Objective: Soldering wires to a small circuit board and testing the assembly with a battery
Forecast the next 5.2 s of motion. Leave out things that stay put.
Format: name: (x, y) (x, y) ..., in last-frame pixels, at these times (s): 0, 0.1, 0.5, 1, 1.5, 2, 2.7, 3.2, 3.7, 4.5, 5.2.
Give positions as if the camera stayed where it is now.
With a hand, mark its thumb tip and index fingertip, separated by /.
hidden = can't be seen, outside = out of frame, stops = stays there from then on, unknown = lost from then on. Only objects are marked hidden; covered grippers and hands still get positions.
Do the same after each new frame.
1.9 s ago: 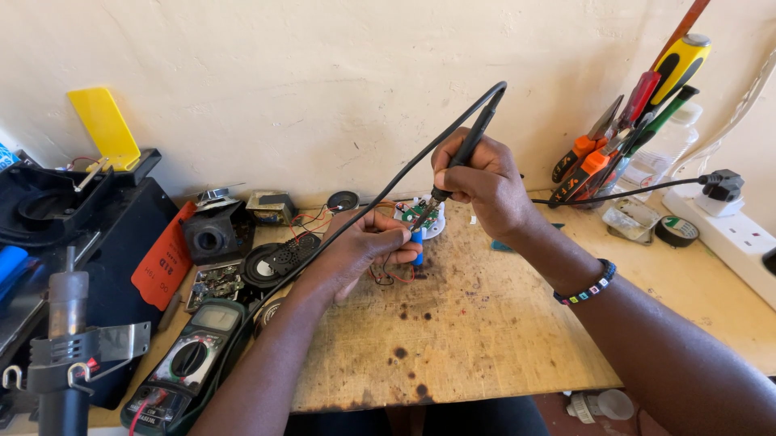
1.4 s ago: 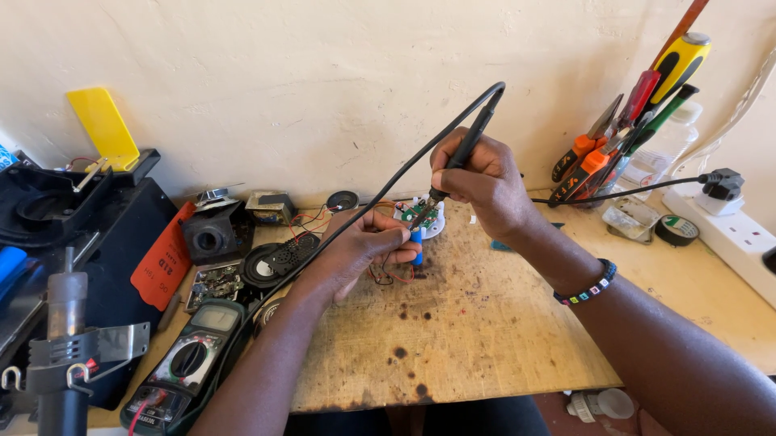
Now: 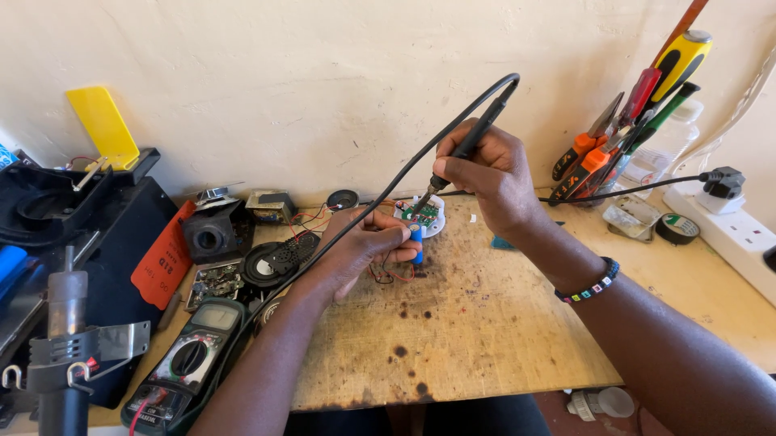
black soldering iron: (464, 148) (465, 147) (388, 129) (196, 203) (100, 74) (147, 175) (174, 232) (178, 247) (200, 247) stops
left hand: (409, 235)/(411, 230) (410, 234)/(411, 230) (407, 236)/(406, 233) (403, 235)/(403, 227) (394, 243)/(392, 232) (386, 261)/(382, 248) (402, 227)/(399, 225) (401, 227)/(399, 225) (404, 230)/(403, 228) stops
right hand: (437, 165)/(438, 157) (438, 161)/(440, 154) (367, 145)/(371, 137) (180, 226)/(188, 222) (104, 137)/(65, 113) outside (175, 249)/(175, 231) (194, 250)/(181, 242) (160, 205)/(149, 210) (435, 160)/(418, 166) (421, 235)/(408, 215)

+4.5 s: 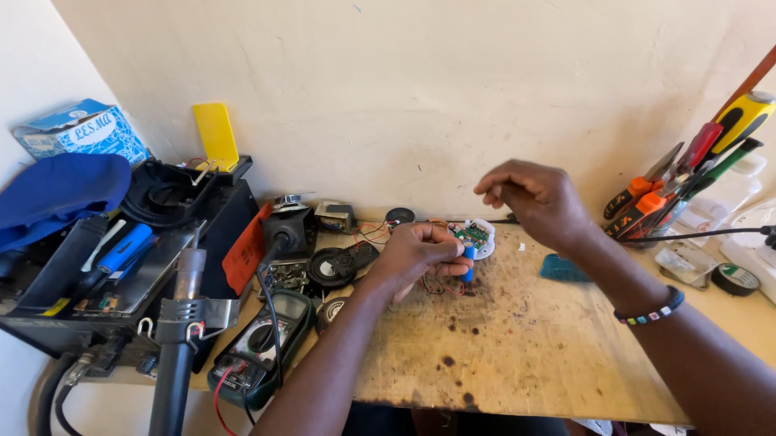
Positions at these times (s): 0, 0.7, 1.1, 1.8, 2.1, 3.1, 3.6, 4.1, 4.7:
blue cylindrical battery with leads: (468, 263) (467, 263) (466, 262) (465, 260) (473, 241) (527, 274) (546, 284) stops
green circuit board in round white housing: (473, 237) (473, 237) (473, 237) (473, 237) (473, 237) (473, 237) (473, 237) (483, 234) (494, 249)
left hand: (463, 251)/(461, 247) (464, 250)/(463, 246) (462, 248)/(461, 245) (461, 247)/(461, 243) (459, 242)/(458, 233) (461, 237)/(457, 226) (455, 245)/(456, 241) (452, 236)/(452, 238) (459, 250)/(459, 251)
right hand: (498, 187)/(482, 190) (475, 254)/(464, 235) (469, 255)/(464, 237) (469, 251)/(458, 233) (480, 238)/(475, 220) (522, 260)/(514, 259) (523, 242)/(533, 242) (487, 309)/(485, 285) (503, 243)/(489, 240)

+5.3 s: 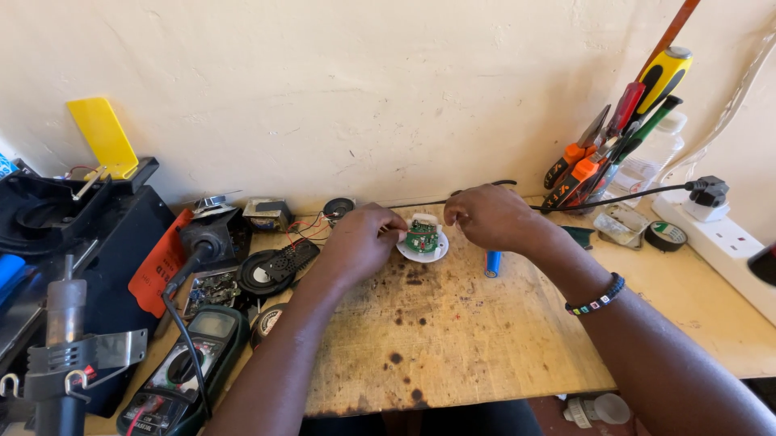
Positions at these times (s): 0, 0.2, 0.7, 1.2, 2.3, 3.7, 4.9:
green circuit board in round white housing: (423, 239) (423, 238) (423, 238) (425, 227) (397, 197) (403, 211) (406, 212)
left hand: (399, 230)/(406, 227) (401, 225)/(404, 219) (380, 219)/(389, 208) (406, 235)/(395, 208) (390, 199)/(379, 191) (400, 205)/(391, 203) (407, 209)/(396, 205)
right hand: (458, 218)/(448, 224) (455, 221)/(443, 225) (444, 217)/(445, 224) (430, 219)/(429, 206) (447, 188)/(447, 168) (418, 217)/(417, 215) (420, 221)/(421, 221)

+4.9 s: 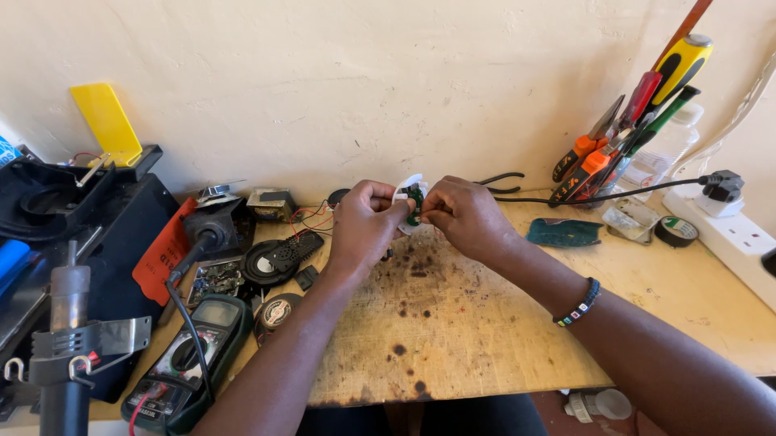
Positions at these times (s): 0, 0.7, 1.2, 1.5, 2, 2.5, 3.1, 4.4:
green circuit board in round white housing: (411, 203) (413, 205) (443, 229) (441, 215) (445, 227) (406, 210) (410, 211) (411, 216)
round black speaker with red lead: (279, 312) (279, 312) (279, 312) (279, 312) (259, 293) (456, 281) hidden (458, 277)
left hand: (412, 200)/(400, 197) (410, 205)/(405, 200) (428, 221)/(429, 208) (430, 237)/(423, 220) (436, 222)/(433, 203) (395, 209)/(392, 194) (400, 218)/(399, 189) (405, 211)/(402, 187)
right hand: (425, 214)/(426, 213) (424, 221)/(425, 214) (436, 189)/(437, 192) (319, 257)/(315, 253) (263, 311)/(256, 283) (450, 288)/(443, 266) (420, 302)/(425, 297) (441, 229)/(428, 229)

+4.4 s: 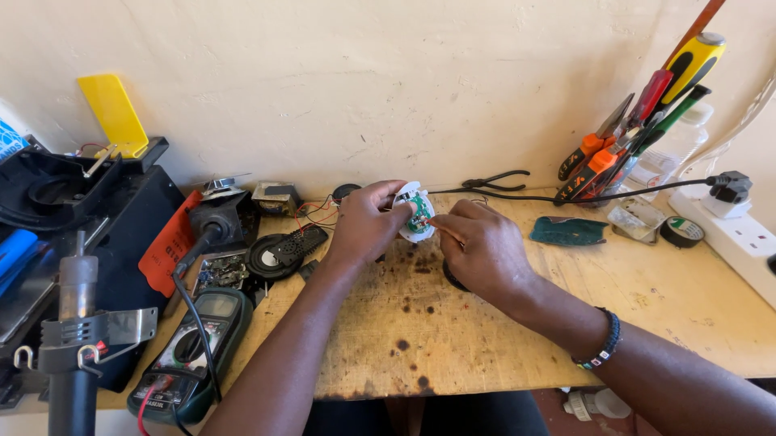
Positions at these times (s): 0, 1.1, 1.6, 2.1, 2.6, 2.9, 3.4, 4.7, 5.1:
green circuit board in round white housing: (415, 212) (417, 211) (417, 216) (420, 228) (417, 230) (417, 230) (417, 218) (423, 209) (422, 213)
left hand: (410, 207)/(407, 183) (409, 205)/(404, 181) (415, 208)/(410, 189) (418, 217)/(421, 204) (414, 221)/(420, 209) (415, 220)/(419, 210) (415, 212)/(416, 186) stops
right hand: (445, 226)/(432, 226) (442, 224)/(431, 215) (446, 224)/(427, 217) (448, 226)/(427, 230) (447, 233)/(425, 237) (446, 238)/(426, 242) (437, 235)/(426, 233) (478, 167)/(469, 177) (482, 167)/(473, 174)

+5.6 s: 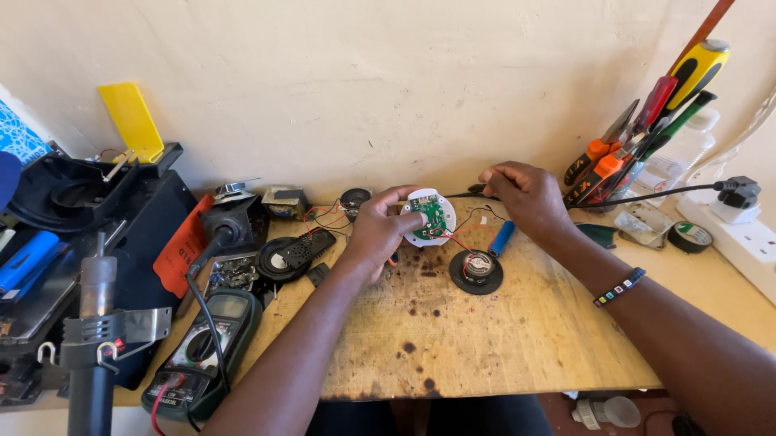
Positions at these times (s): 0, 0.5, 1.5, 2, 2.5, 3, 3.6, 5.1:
green circuit board in round white housing: (428, 218) (458, 217) (464, 222) (434, 207) (429, 202) stops
round black speaker with red lead: (475, 270) (475, 270) (475, 270) (475, 270) (475, 270) (475, 272) (461, 248) (450, 278)
left hand: (422, 217)/(419, 187) (442, 223)/(455, 192) (445, 228)/(456, 208) (429, 211)/(420, 189) (426, 210)/(416, 192) (424, 208)/(417, 190) (423, 207)/(415, 189) (421, 202)/(412, 183)
right hand: (489, 172)/(480, 183) (485, 176)/(481, 189) (487, 174)/(480, 186) (486, 177)/(480, 189) (494, 248)/(488, 238) (472, 278)/(468, 255) (451, 214)/(461, 259) (450, 256)/(458, 291)

